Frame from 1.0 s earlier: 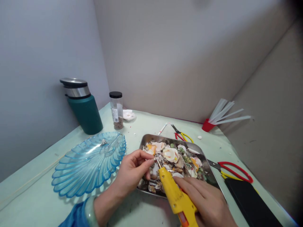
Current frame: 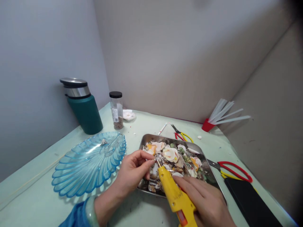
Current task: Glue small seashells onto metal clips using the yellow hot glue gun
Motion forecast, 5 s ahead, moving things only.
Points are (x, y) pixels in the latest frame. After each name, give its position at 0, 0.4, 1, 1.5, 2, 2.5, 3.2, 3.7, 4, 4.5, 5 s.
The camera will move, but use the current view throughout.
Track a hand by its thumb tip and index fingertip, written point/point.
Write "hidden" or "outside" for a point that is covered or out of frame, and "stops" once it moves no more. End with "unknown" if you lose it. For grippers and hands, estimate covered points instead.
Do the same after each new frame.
yellow hot glue gun: (179, 201) (182, 198) (213, 184) (199, 184) (195, 180) stops
small metal clip: (155, 159) (155, 158) (152, 155) (151, 155) (151, 155) (151, 156) (150, 154) (149, 153) stops
left hand: (156, 160)/(153, 162) (156, 159)/(153, 161) (153, 156)/(150, 158) (152, 157)/(150, 158) (152, 157)/(150, 158) (152, 156)/(150, 157) (151, 156)/(148, 157) (150, 155)/(148, 156) (147, 151)/(145, 152) (148, 153)/(145, 154) (149, 154)/(146, 155)
right hand: (182, 198)/(175, 178) (182, 199)/(177, 178) (223, 188)/(209, 167) (205, 185)/(202, 168) (159, 173)/(162, 174) (169, 176)/(166, 179) (172, 178)/(166, 180) (166, 169)/(164, 173) (163, 173)/(163, 175) (155, 170)/(163, 177) (156, 178)/(156, 177)

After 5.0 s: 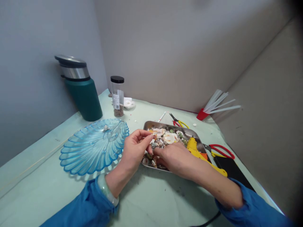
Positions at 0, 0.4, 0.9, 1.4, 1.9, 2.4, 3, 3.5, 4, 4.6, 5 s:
small metal clip: (154, 134) (155, 136) (157, 138) (157, 138) (157, 136) (156, 134) (160, 137) (161, 138) (160, 138) stops
small brown speckled seashell: hidden hidden (170, 139) (161, 146) (160, 144) (166, 142) (169, 139) (166, 137) (165, 138) stops
left hand: (156, 136)/(153, 137) (156, 136)/(153, 138) (158, 138)/(155, 140) (158, 137)/(155, 138) (159, 137)/(155, 137) (155, 134)/(153, 135) (159, 138)/(157, 138) (162, 139)/(158, 141) (162, 139)/(158, 141) (160, 139)/(157, 141) (159, 138)/(155, 139)
right hand: (159, 158)/(158, 157) (165, 150)/(162, 154) (172, 142)/(166, 142) (165, 149)/(159, 149) (162, 147)/(156, 150) (168, 143)/(162, 144) (173, 140)/(167, 140) (171, 141)/(165, 137) (170, 142)/(165, 139) (172, 141)/(165, 137) (169, 142)/(166, 133)

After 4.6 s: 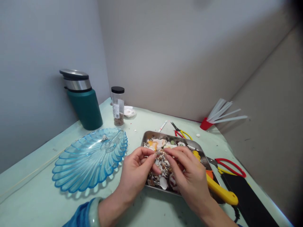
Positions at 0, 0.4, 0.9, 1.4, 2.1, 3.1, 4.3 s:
left hand: (159, 154)/(155, 156) (157, 152)/(154, 153) (157, 151)/(155, 153) (159, 152)/(158, 156) (157, 152)/(155, 153) (154, 150)/(152, 150) (158, 154)/(156, 155)
right hand: (171, 157)/(164, 152) (168, 157)/(166, 147) (167, 157)/(164, 152) (168, 157)/(164, 152) (171, 156)/(167, 148) (160, 172)/(157, 175) (170, 156)/(167, 153)

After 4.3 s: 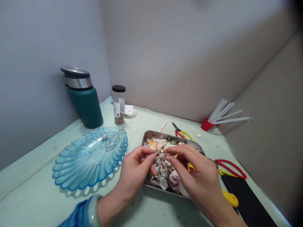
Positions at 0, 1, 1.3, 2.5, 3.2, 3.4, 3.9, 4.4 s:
small brown speckled seashell: (166, 152) (159, 153) (157, 149) (160, 153) (158, 150) (159, 150) stops
left hand: (159, 154)/(156, 155) (158, 156)/(157, 158) (156, 152)/(154, 153) (162, 159)/(162, 150) (161, 155)/(159, 148) (162, 155)/(161, 148) (161, 156)/(161, 150) (160, 157)/(161, 152)
right hand: (171, 156)/(167, 153) (164, 157)/(161, 155) (169, 156)/(170, 145) (161, 155)/(162, 162) (164, 156)/(163, 147) (164, 156)/(163, 150) (165, 156)/(163, 151) (165, 157)/(163, 153)

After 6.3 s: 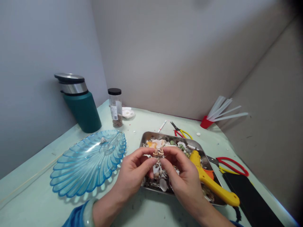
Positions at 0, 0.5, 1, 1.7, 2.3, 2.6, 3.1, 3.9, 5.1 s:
left hand: (158, 158)/(157, 154) (158, 157)/(157, 151) (157, 158)/(155, 153) (158, 156)/(154, 158) (156, 155)/(151, 157) (157, 157)/(153, 158) (157, 158)/(155, 158) (157, 159)/(154, 161) (152, 152)/(149, 154)
right hand: (163, 159)/(161, 152) (163, 159)/(162, 149) (160, 158)/(159, 160) (162, 155)/(161, 156) (165, 157)/(164, 149) (165, 157)/(160, 151) (166, 158)/(161, 155) stops

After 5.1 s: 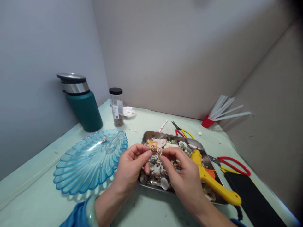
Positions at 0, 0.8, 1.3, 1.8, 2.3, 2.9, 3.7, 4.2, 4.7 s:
small metal clip: (155, 152) (159, 154) (159, 154) (159, 155) stops
small brown speckled seashell: (154, 149) (158, 151) (158, 151) (158, 153) stops
left hand: (153, 151)/(150, 153) (158, 154)/(154, 156) (158, 155)/(155, 156) (159, 156)/(155, 158) (161, 156)/(156, 158) (161, 159)/(155, 160) (158, 154)/(158, 151) (159, 156)/(159, 154) (159, 155)/(158, 147)
right hand: (163, 157)/(163, 155) (162, 155)/(162, 159) (163, 155)/(162, 158) (161, 155)/(160, 157) (161, 155)/(161, 158) (161, 154)/(161, 160) (162, 158)/(162, 165) stops

